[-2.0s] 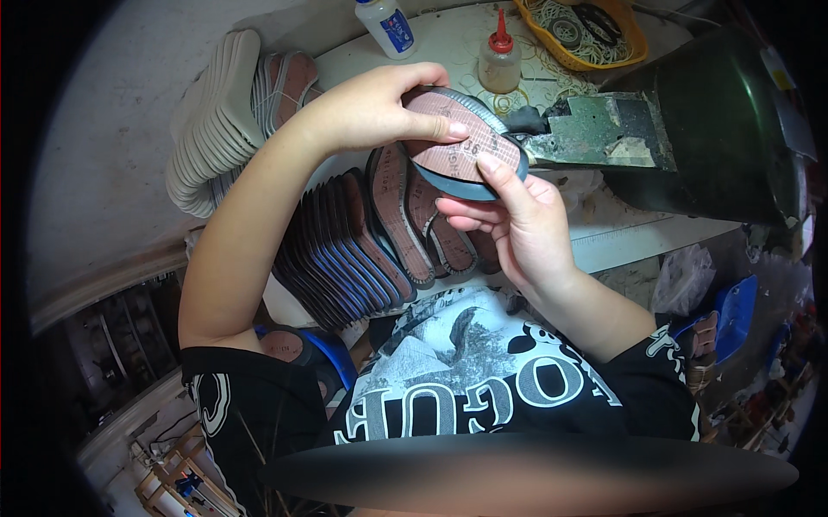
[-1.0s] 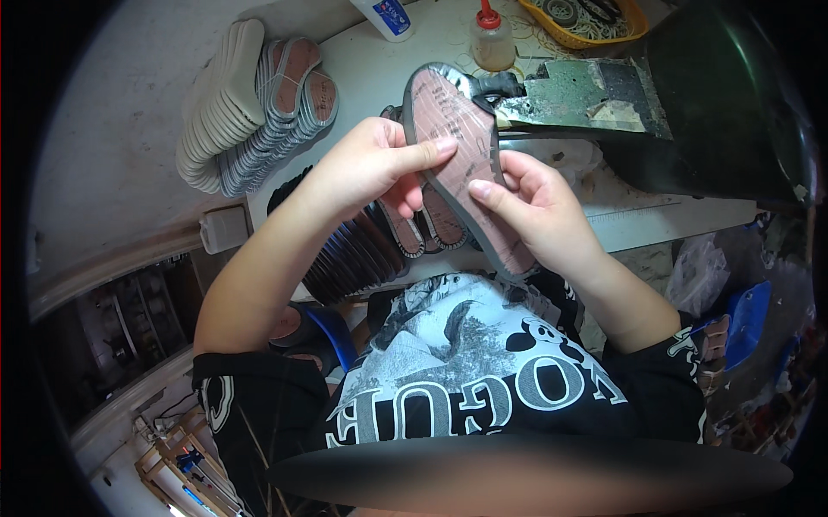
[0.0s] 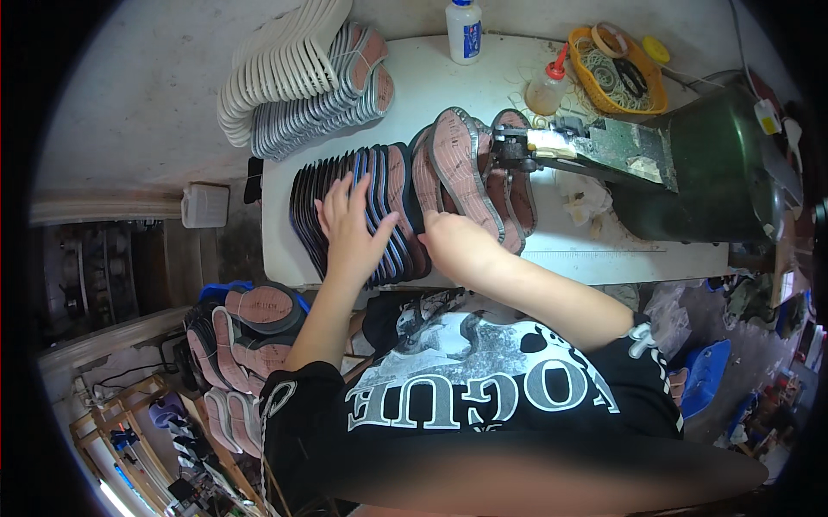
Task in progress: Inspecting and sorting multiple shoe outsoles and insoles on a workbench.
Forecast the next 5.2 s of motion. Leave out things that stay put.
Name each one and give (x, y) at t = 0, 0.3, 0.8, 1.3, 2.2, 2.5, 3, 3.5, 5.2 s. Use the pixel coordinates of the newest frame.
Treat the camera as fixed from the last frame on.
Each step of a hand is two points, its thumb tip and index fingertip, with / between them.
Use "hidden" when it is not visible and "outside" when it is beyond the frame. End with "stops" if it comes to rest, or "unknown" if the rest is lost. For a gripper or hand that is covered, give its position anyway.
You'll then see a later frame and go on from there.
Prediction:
pink insole with dark gray edging: (402, 196) (404, 194) (393, 218) (446, 220) (492, 160) (513, 167) (514, 143) (503, 137) (510, 155)
left hand: (390, 219)/(363, 180) (388, 234)/(366, 194) (360, 216)/(360, 184) (420, 165)/(437, 152) (469, 99)/(471, 89) (503, 108)/(502, 103) (510, 71)/(497, 72) (511, 131)/(502, 105) (524, 132)/(503, 125)
right hand: (429, 240)/(438, 238) (417, 236)/(418, 221) (442, 249)/(436, 232) (495, 243)/(480, 240) (511, 267)/(489, 271) (532, 240)/(498, 249) (538, 184)/(502, 194) (538, 148)/(498, 163) (527, 178)/(506, 181)

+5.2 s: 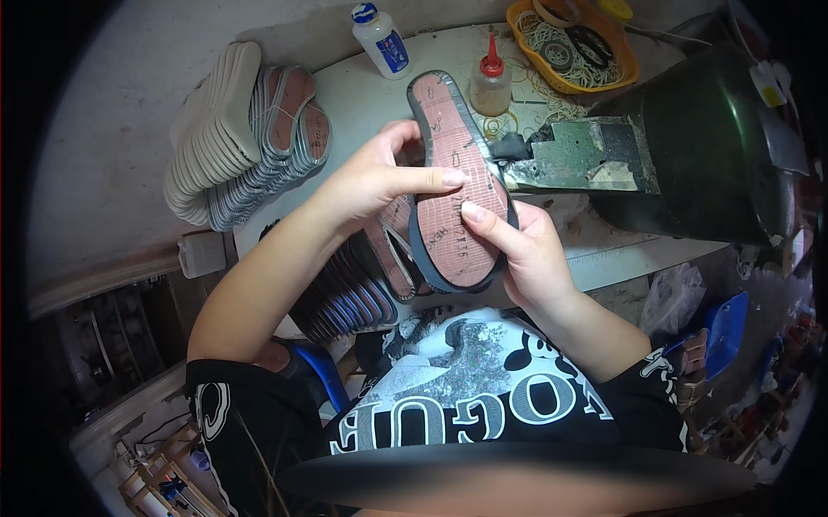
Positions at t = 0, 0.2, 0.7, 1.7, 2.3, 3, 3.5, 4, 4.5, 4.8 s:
pink insole with dark gray edging: (455, 184) (458, 177) (459, 185) (474, 225) (467, 181) (426, 193) stops
pink insole with dark gray edging: (389, 258) (389, 258) (389, 258) (389, 258) (389, 258) (384, 222) (371, 247) (425, 256) (441, 218) (446, 213)
left hand: (462, 159)/(447, 145) (466, 169)/(446, 151) (457, 187)/(466, 136) (475, 176)/(438, 213) (460, 111)/(427, 142) (380, 245)/(358, 215) (330, 251)/(333, 209) (396, 211)/(413, 172) (441, 194)/(430, 161) (416, 145)/(416, 129)
right hand: (474, 211)/(455, 213) (449, 266)/(439, 252) (471, 219)/(446, 224) (472, 229)/(462, 210) (492, 243)/(484, 255) (400, 255)/(408, 251) (439, 289)/(441, 281) (488, 285)/(469, 289) (465, 249)/(486, 262) (470, 272)/(475, 285)

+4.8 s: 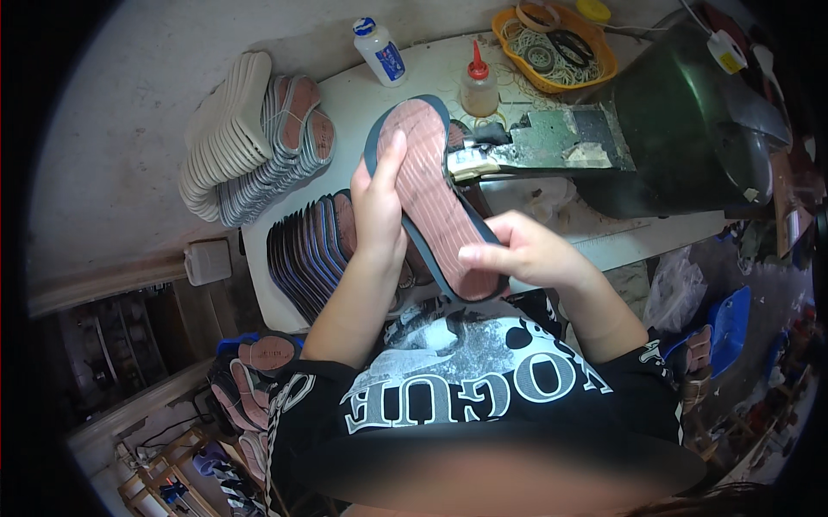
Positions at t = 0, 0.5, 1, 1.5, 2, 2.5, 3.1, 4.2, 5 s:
pink insole with dark gray edging: (436, 200) (463, 178) (453, 164) (425, 168) (388, 211) (397, 215) (457, 206) (448, 166) (424, 183)
left hand: (408, 142)/(408, 130) (434, 101)/(443, 107) (444, 161)/(457, 119) (447, 165)/(433, 141) (454, 171)/(432, 170) (446, 154)/(434, 172) (445, 135)/(428, 170) (447, 140)/(411, 97) (449, 167)/(413, 167)
right hand: (460, 252)/(467, 268) (486, 238)/(471, 256) (469, 184)/(451, 197) (477, 180)/(448, 188) (483, 160)/(455, 177) (460, 142)/(447, 159) (473, 206)/(458, 204) (455, 213)/(438, 219) (475, 170)/(454, 185)

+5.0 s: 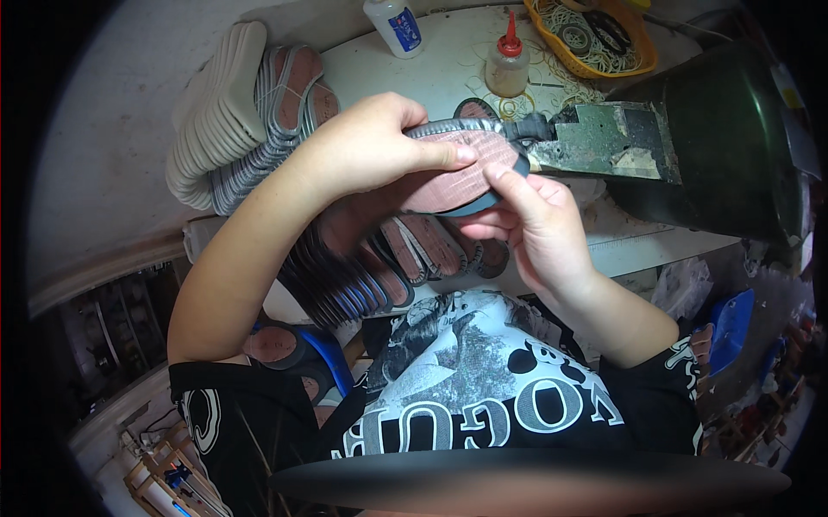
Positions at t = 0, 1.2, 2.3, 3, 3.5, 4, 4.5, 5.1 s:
pink insole with dark gray edging: (433, 181) (428, 152) (379, 175) (392, 155) (392, 162) (386, 201) (357, 207) hidden
left hand: (463, 159)/(421, 153) (394, 81)/(409, 104) (312, 169)/(333, 167) (302, 225)/(338, 197) (297, 246)/(311, 212) (379, 243)/(352, 209) (360, 246)/(333, 208) (351, 238)/(331, 204)
right hand: (496, 166)/(469, 181) (464, 243)/(448, 251) (436, 351)/(382, 280) (368, 290)/(362, 255) (512, 220)/(455, 196) (428, 270)/(432, 257) (416, 276)/(407, 231) (372, 199)/(370, 218)

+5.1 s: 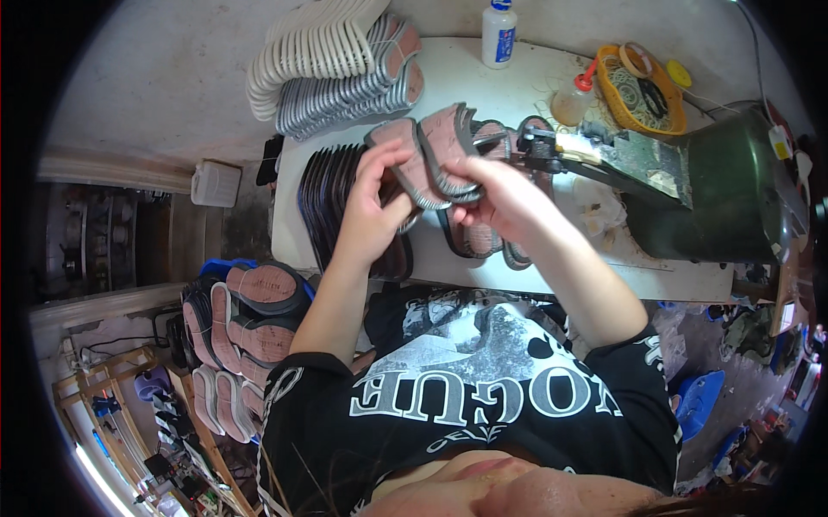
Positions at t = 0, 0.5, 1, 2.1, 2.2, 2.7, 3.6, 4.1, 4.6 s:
pink insole with dark gray edging: (399, 256) (399, 256) (399, 256) (399, 256) (399, 256) (399, 256) (399, 256) (399, 256) (396, 196)
bunch of pink gray-edged insoles: (430, 158) (437, 132) (439, 158) (451, 198) (455, 197) (462, 198) (425, 235) (443, 181) (467, 167)
left hand: (415, 196)/(409, 157) (366, 74)/(413, 76) (314, 69)/(402, 100) (347, 181)/(420, 172) (353, 179)/(420, 173) (420, 170)/(429, 113) (310, 242)/(306, 184) (394, 213)/(382, 192) (417, 244)/(410, 219)
right hand: (455, 163)/(445, 180) (500, 124)/(454, 147) (505, 158)/(478, 188) (525, 203)/(490, 217) (525, 203)/(489, 220) (523, 205)/(511, 251) (514, 227)/(468, 277) (462, 217)/(476, 239) (533, 332)/(543, 314)

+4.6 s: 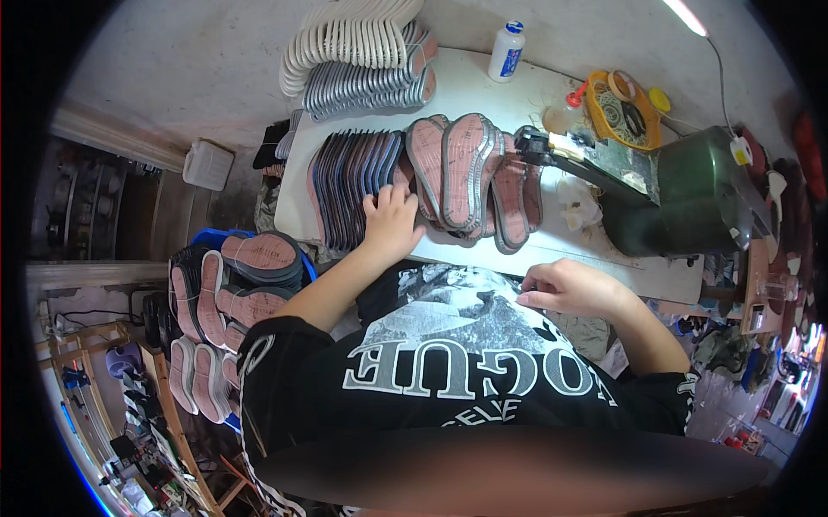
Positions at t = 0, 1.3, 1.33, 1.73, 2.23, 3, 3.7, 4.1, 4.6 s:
pink insole with dark gray edging: (405, 178) (453, 122) (465, 117) (535, 151) (546, 139) (554, 148) (551, 133) (535, 133) (513, 149)
left hand: (416, 225)/(414, 201) (441, 187)/(434, 178) (454, 191)/(448, 179) (519, 122)/(519, 111) (545, 133)/(528, 108) (548, 106)/(543, 110) (545, 137)/(541, 118) (542, 139)/(532, 127) (540, 147)/(512, 147)
right hand: (524, 297)/(531, 287) (462, 147)/(440, 139) (469, 146)/(455, 131) (565, 150)/(529, 144) (543, 168)/(540, 181) (557, 205)/(536, 214) (553, 157)/(526, 158) (555, 161)/(529, 158) (560, 152)/(538, 155)

